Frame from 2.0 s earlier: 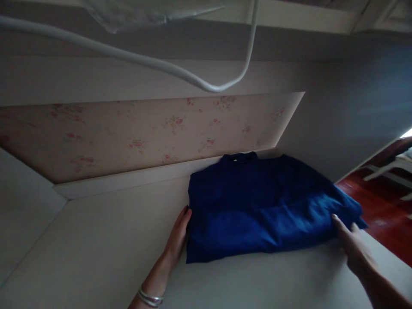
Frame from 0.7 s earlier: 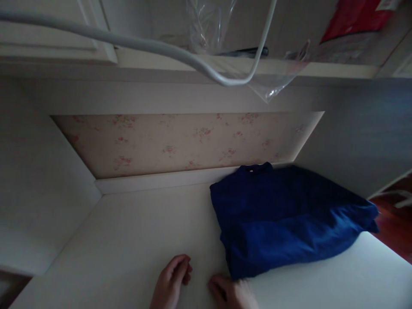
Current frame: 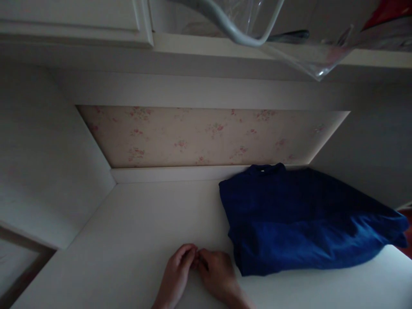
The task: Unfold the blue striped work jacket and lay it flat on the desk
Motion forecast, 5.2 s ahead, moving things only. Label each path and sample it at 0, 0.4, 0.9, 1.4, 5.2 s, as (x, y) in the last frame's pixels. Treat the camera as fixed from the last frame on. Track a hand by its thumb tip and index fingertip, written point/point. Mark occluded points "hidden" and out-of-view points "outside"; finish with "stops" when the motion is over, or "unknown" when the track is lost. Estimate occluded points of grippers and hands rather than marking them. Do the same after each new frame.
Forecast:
left hand: (195, 248)/(198, 250) (196, 249)/(199, 253) (197, 250)/(201, 251) (197, 251)/(201, 253) outside/(104, 297)
right hand: (200, 261)/(197, 265) (200, 262)/(196, 267) (201, 263)/(198, 269) (201, 263)/(197, 269) outside

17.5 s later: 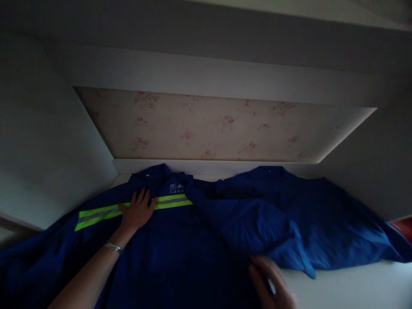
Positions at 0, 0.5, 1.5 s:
left hand: (156, 199)/(150, 191) (155, 195)/(155, 188) (209, 221)/(220, 210)
right hand: (252, 271)/(250, 263) (282, 225)/(291, 215) (287, 252)/(276, 236)

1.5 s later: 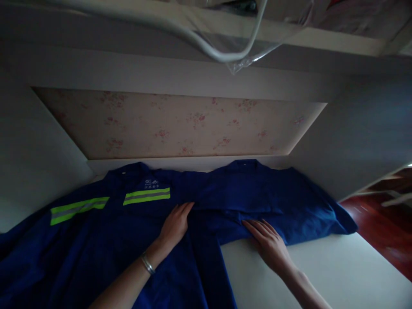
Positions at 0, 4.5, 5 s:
blue striped work jacket: (277, 199) (277, 199) (196, 239)
blue striped work jacket: (122, 240) outside outside

